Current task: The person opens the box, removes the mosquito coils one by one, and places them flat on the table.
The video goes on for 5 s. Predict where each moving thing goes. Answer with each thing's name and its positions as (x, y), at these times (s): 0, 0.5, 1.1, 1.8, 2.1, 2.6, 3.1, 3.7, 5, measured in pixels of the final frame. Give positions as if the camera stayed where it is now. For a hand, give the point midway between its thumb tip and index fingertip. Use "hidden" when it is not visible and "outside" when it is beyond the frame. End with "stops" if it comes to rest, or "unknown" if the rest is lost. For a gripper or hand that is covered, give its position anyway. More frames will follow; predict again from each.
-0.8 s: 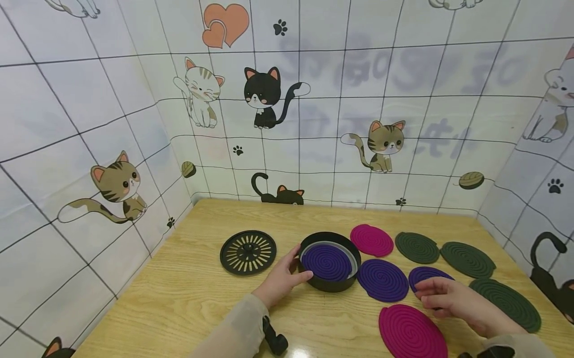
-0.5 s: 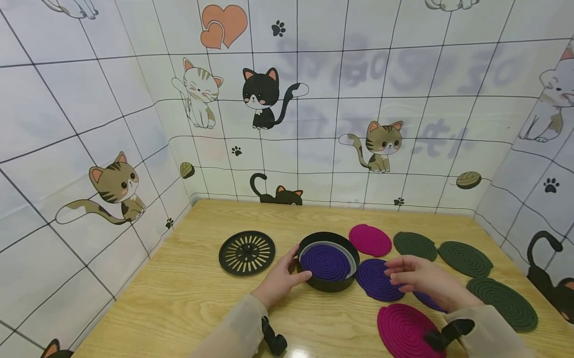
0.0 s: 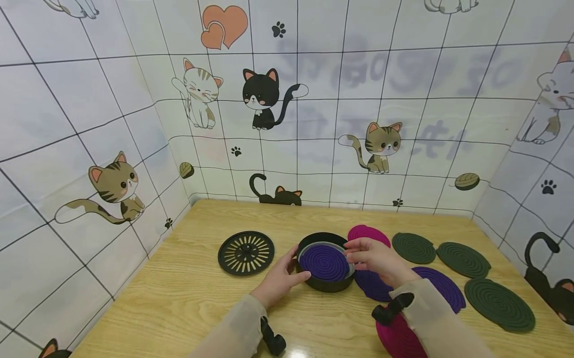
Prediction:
right hand: (350, 251) (337, 243) stops

